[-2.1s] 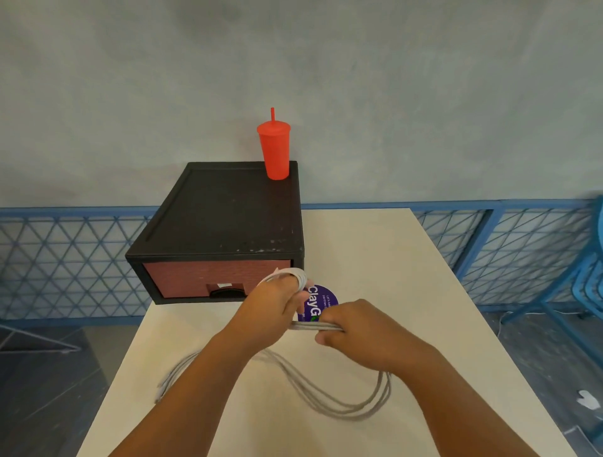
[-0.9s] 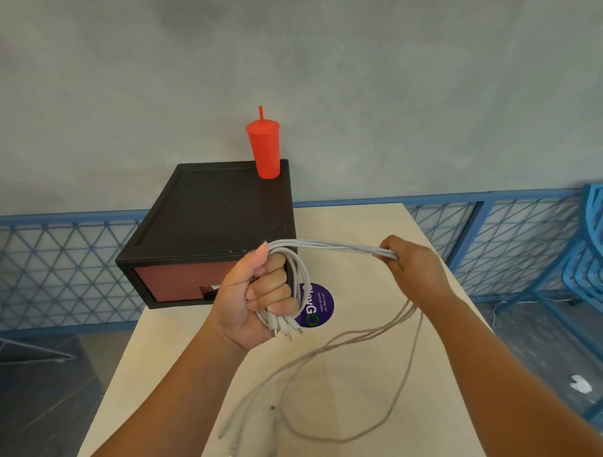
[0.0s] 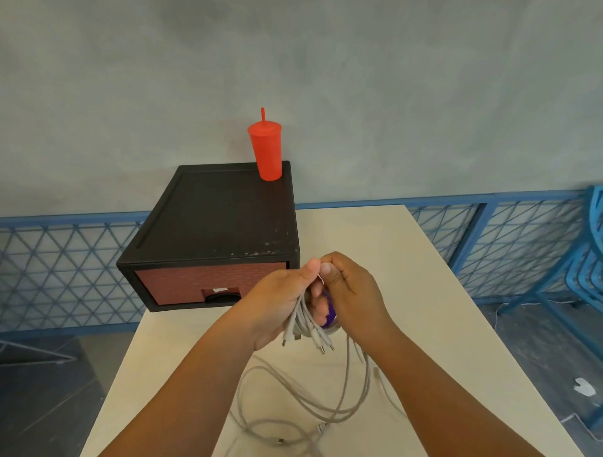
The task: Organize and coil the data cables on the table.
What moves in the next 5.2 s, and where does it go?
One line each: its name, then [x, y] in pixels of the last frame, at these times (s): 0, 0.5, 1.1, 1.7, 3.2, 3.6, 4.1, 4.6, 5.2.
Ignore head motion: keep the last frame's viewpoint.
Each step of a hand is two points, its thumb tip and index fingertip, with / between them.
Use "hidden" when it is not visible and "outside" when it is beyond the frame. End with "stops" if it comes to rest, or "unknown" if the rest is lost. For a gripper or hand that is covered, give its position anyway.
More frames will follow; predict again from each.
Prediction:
bundle of white data cables: [309, 320] [318, 305] [315, 306] [302, 308] [279, 293] [266, 257] [301, 318] [313, 296] [317, 315]
left hand: [320, 258]/[322, 299] [325, 294]/[328, 288] [325, 304]/[329, 264] [323, 296]/[332, 271] [257, 240]/[270, 232] [281, 255]/[268, 246] [319, 276]/[326, 307] [332, 302]/[333, 304] [339, 296]/[330, 314]
right hand: [320, 258]/[311, 282] [334, 255]/[328, 261] [330, 264]/[322, 273] [315, 265]/[312, 270] [287, 343]/[277, 334] [296, 348]/[291, 349] [315, 300]/[324, 296] [332, 290]/[341, 289] [330, 295]/[316, 306]

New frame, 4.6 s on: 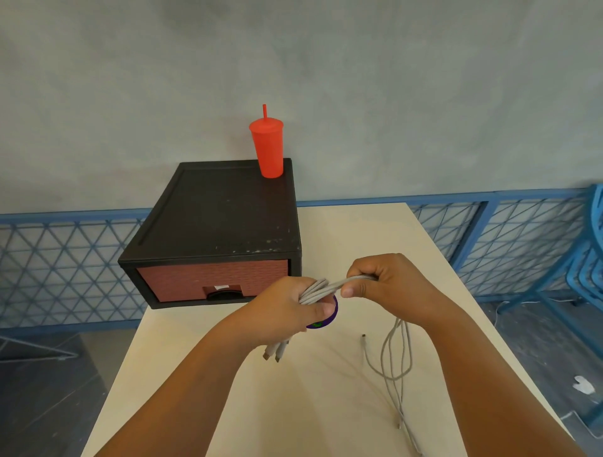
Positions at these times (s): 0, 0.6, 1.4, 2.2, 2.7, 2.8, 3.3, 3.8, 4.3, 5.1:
bundle of white data cables: [316, 293] [320, 312] [299, 295] [235, 287] [262, 320] [270, 321] [291, 306] [300, 270] [275, 271] [285, 317]
left hand: [335, 300]/[335, 301] [341, 294]/[333, 312] [278, 258]/[283, 288] [202, 259]/[209, 281] [246, 289]/[248, 312] [258, 289]/[258, 314] [280, 268]/[279, 297] [281, 234]/[299, 251] [265, 233]/[285, 231] [301, 282]/[299, 332]
right hand: [334, 287]/[344, 286] [332, 293]/[319, 303] [359, 273]/[358, 286] [389, 325]/[409, 338] [399, 380]/[396, 340] [366, 379]/[364, 320] [302, 284]/[294, 284] [325, 264]/[315, 283] [297, 320]/[297, 325] [299, 303]/[306, 296]

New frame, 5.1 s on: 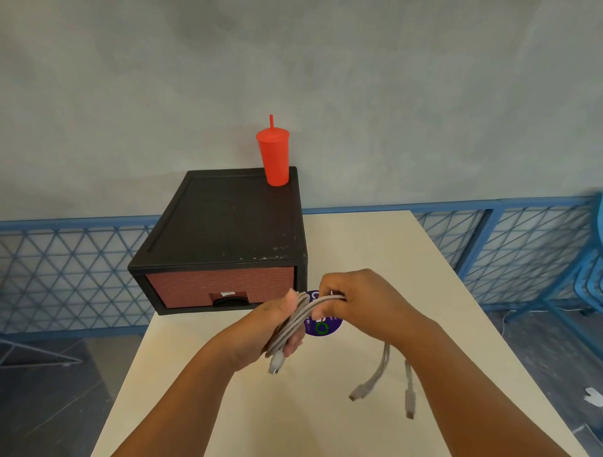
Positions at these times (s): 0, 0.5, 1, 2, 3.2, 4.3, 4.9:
bundle of white data cables: [294, 323] [306, 318] [309, 307] [304, 304] [298, 293] [313, 312] [323, 329]
left hand: [310, 289]/[308, 338] [308, 309]/[309, 313] [304, 293]/[312, 296] [302, 290]/[307, 297] [268, 256]/[284, 289] [294, 269]/[304, 305] [313, 280]/[315, 321]
right hand: [307, 310]/[314, 303] [301, 299]/[303, 298] [318, 279]/[314, 287] [347, 275]/[354, 292] [326, 287]/[320, 285] [355, 266]/[353, 273] [369, 258]/[360, 257]

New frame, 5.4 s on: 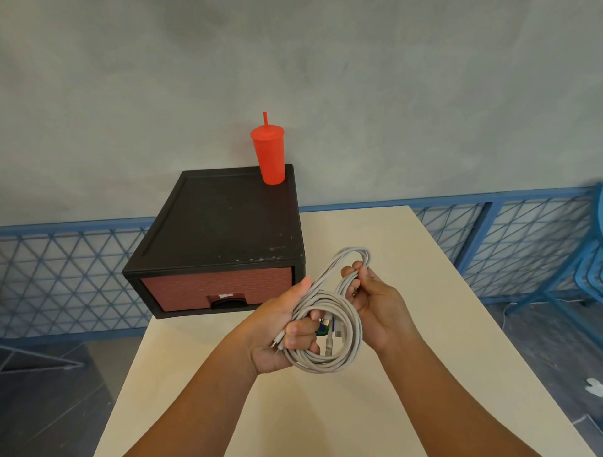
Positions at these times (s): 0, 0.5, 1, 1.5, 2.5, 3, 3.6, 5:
bundle of white data cables: [325, 325] [310, 314] [316, 320] [306, 314] [303, 341] [287, 328] [288, 328] [308, 313]
left hand: [311, 277]/[317, 318] [288, 263]/[298, 305] [300, 275]/[308, 314] [285, 262]/[294, 305] [310, 297]/[301, 335] [289, 289]/[284, 325] [283, 288]/[285, 321] [289, 272]/[298, 307]
right hand: [356, 265]/[352, 266] [327, 300]/[321, 304] [359, 265]/[353, 268] [341, 306]/[340, 312] [312, 319]/[296, 288] [332, 333]/[329, 342] [341, 355]/[343, 356] [331, 311]/[302, 303]

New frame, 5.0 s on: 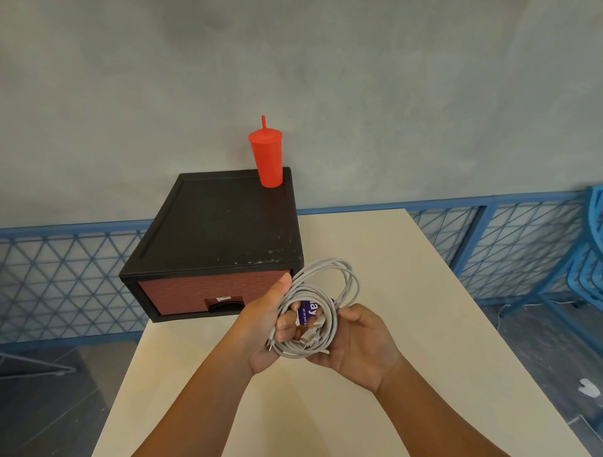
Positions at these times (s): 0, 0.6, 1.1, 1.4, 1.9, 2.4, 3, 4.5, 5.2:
bundle of white data cables: [308, 316] [326, 316] [319, 321] [297, 304] [269, 280] [290, 325] [290, 317] [310, 312] [319, 328]
left hand: [289, 275]/[298, 310] [315, 289]/[326, 314] [306, 288]/[313, 316] [288, 268]/[292, 296] [249, 243]/[270, 266] [287, 301]/[290, 333] [290, 312]/[292, 303] [308, 292]/[315, 287] [309, 330]/[323, 319]
right hand: [331, 313]/[302, 306] [308, 329]/[302, 325] [303, 340]/[297, 338] [317, 353]/[306, 332] [361, 298]/[342, 294] [385, 275]/[363, 264] [418, 248]/[386, 235] [336, 293]/[324, 291] [331, 290]/[328, 290]

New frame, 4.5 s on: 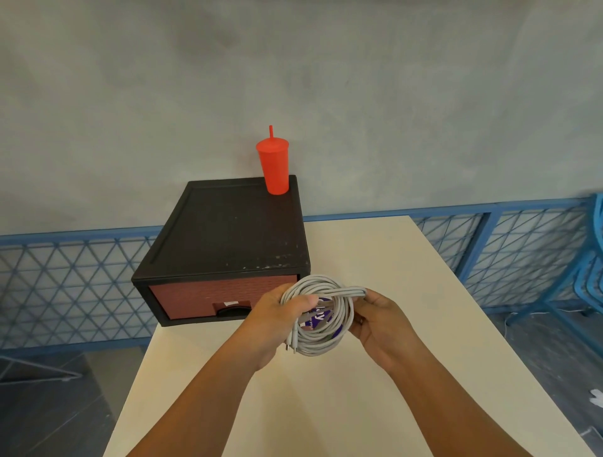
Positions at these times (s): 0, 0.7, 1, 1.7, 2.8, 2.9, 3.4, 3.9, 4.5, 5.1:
bundle of white data cables: [318, 315] [328, 330] [328, 324] [343, 217] [328, 190] [333, 194] [344, 211] [342, 224] [337, 224] [332, 228]
left hand: [316, 294]/[323, 290] [318, 332]/[331, 321] [318, 319]/[331, 314] [330, 210]/[338, 213] [320, 173]/[328, 170] [327, 177]/[337, 171] [333, 186]/[350, 195] [335, 227]/[348, 212] [336, 234]/[337, 216] [327, 204]/[343, 204]
right hand: [344, 296]/[332, 294] [339, 293]/[336, 293] [334, 291]/[326, 293] [348, 183]/[341, 178] [372, 152]/[361, 159] [370, 155]/[358, 157] [365, 163]/[336, 178] [358, 182]/[359, 184] [371, 191]/[362, 189] [365, 198]/[343, 205]

